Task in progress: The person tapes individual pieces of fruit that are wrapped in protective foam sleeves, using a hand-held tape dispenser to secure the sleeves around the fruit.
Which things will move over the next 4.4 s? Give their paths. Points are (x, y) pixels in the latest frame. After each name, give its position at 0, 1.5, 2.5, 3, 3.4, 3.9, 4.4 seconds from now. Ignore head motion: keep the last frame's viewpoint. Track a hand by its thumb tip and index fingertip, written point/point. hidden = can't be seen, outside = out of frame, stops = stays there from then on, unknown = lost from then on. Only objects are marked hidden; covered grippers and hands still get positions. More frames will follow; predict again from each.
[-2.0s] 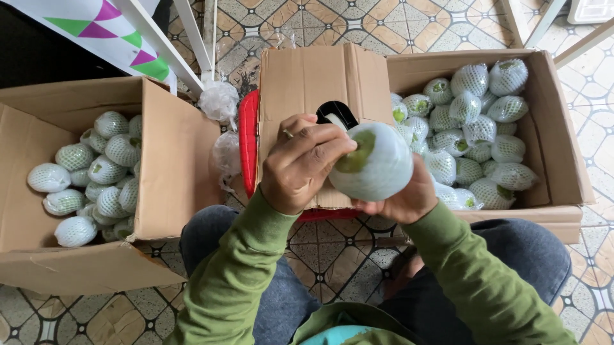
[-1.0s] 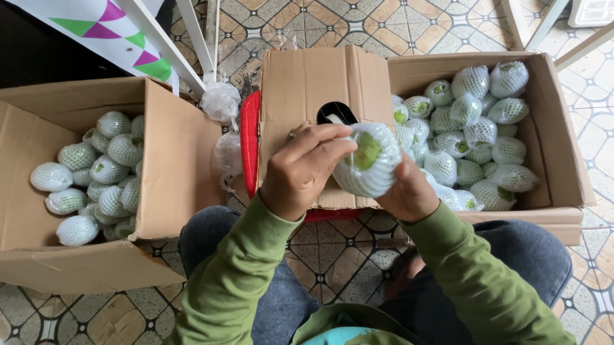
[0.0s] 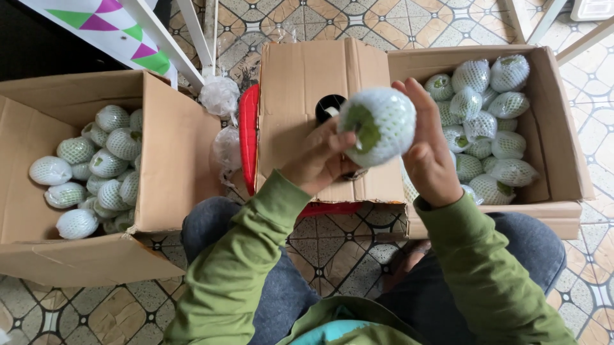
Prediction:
large green fruit in white foam sleeve: (377, 125) (318, 81) (376, 120) (380, 127) (387, 139) (369, 135) (360, 131)
left hand: (351, 130)/(368, 113) (323, 93)/(304, 77) (386, 141)/(360, 96) (388, 152)/(368, 102) (380, 145)/(372, 106) (356, 131)/(355, 103) (359, 130)/(341, 103)
right hand: (426, 143)/(410, 83) (378, 166)/(375, 173) (396, 148)/(404, 99) (388, 152)/(407, 111) (394, 170)/(392, 116) (394, 162)/(382, 111) (376, 149)/(374, 107)

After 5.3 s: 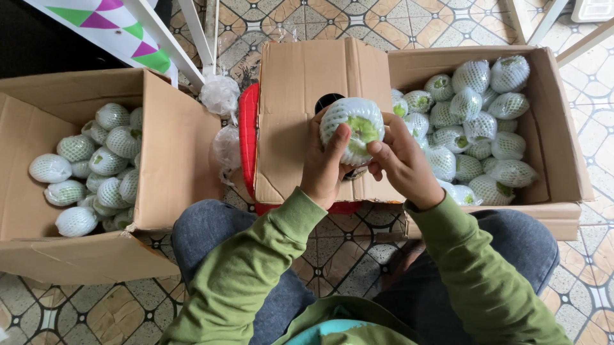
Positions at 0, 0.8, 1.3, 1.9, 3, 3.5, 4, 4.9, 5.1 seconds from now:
large green fruit in white foam sleeve: (352, 129) (355, 136) (346, 130) (306, 102) (308, 106) (358, 121) (366, 125) stops
left hand: (341, 124)/(332, 103) (370, 144)/(337, 106) (336, 123)/(325, 108) (281, 95)/(292, 95) (292, 101)/(293, 92) (359, 132)/(334, 101) (369, 143)/(340, 105) stops
right hand: (375, 141)/(367, 118) (375, 138)/(365, 118) (341, 164)/(364, 111) (350, 144)/(349, 153) (369, 177)/(366, 186) (388, 147)/(381, 162) (389, 153)/(385, 170) (387, 149)/(387, 163) (380, 150)/(384, 166)

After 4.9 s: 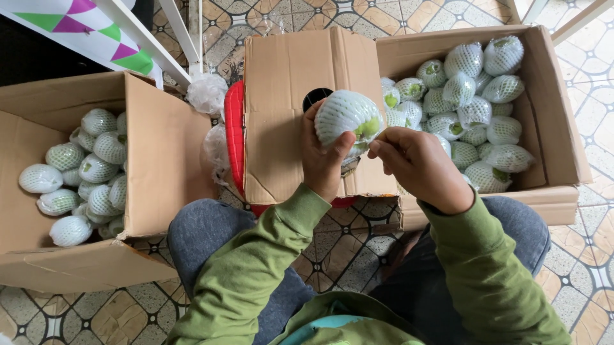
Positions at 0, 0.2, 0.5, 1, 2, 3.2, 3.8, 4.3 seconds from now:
large green fruit in white foam sleeve: (349, 122) (349, 122) (352, 124) (347, 127) (353, 125) (307, 100) (321, 104) (353, 117)
left hand: (351, 137)/(323, 101) (353, 137)/(324, 101) (357, 136)/(330, 104) (341, 133)/(329, 106) (361, 138)/(345, 102) (311, 104)/(290, 99) (320, 117)/(301, 89) (355, 144)/(328, 96)
right hand: (374, 143)/(374, 158) (367, 144)/(372, 161) (365, 147)/(377, 162) (370, 145)/(378, 165) (394, 117)/(379, 110) (351, 169)/(352, 184) (376, 164)/(367, 177) (380, 127)/(377, 146)

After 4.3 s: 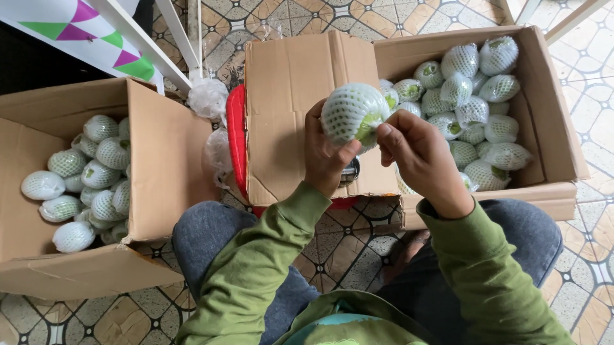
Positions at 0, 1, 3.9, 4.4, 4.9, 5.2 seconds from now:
large green fruit in white foam sleeve: (355, 117) (350, 124) (67, 211) stops
left hand: (357, 144)/(329, 98) (336, 145)/(326, 109) (148, 79)/(135, 71) (302, 99)/(293, 83) (294, 120)/(296, 110) (275, 100)/(268, 116)

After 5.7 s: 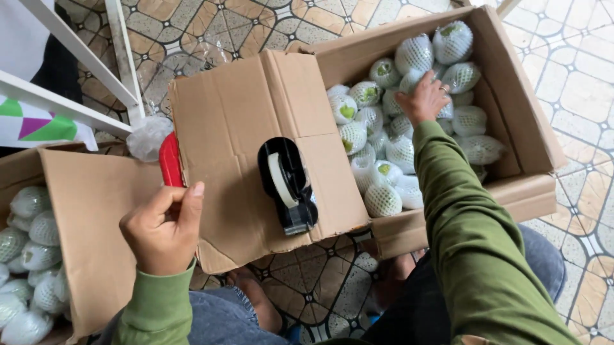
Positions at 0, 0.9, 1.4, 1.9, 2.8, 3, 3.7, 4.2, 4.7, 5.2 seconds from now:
smaller green fruit in white foam sleeve: (417, 83) (267, 257) (320, 254) (283, 291) (292, 265) (308, 242) (301, 252) (297, 258) (301, 272) (298, 267)
left hand: (196, 185)/(193, 206) (310, 198)/(284, 140) (300, 184)/(297, 161) (280, 191)/(286, 179) (277, 202)/(276, 202) (306, 232)/(291, 198) (287, 218)/(292, 200) (280, 198)/(283, 198) (276, 206)/(278, 202) (295, 221)/(300, 215)
right hand: (396, 95)/(430, 75) (374, 150)/(330, 147) (352, 233)/(356, 140) (341, 249)/(337, 155) (343, 221)/(343, 149) (339, 224)/(343, 149) (332, 225)/(345, 151) (336, 229)/(346, 154) (340, 239)/(343, 165) (341, 240)/(338, 172)

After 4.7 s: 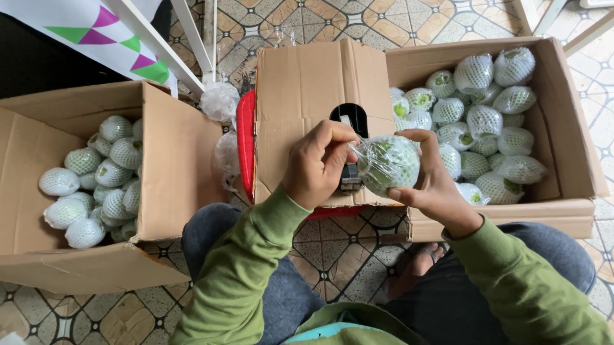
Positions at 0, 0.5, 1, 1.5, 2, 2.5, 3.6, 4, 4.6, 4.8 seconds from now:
smaller green fruit in white foam sleeve: (389, 165) (385, 168) (385, 176) (386, 181) (383, 177) (381, 164) (372, 171) (384, 160) (373, 180) (370, 164)
left hand: (353, 143)/(355, 140) (361, 161)/(369, 156) (354, 144)/(358, 141) (363, 163)/(371, 165) (366, 163)/(359, 168) (353, 137)/(354, 134) (359, 139)/(357, 135) (361, 143)/(364, 144) (353, 150)/(362, 154) (353, 151)/(363, 155)
right hand: (390, 191)/(403, 134) (390, 193)/(396, 141) (402, 185)/(376, 145) (405, 179)/(373, 154) (400, 184)/(374, 147) (370, 202)/(398, 135) (411, 145)/(373, 146) (393, 158)/(375, 153) (417, 171)/(347, 194) (414, 169)/(382, 140)

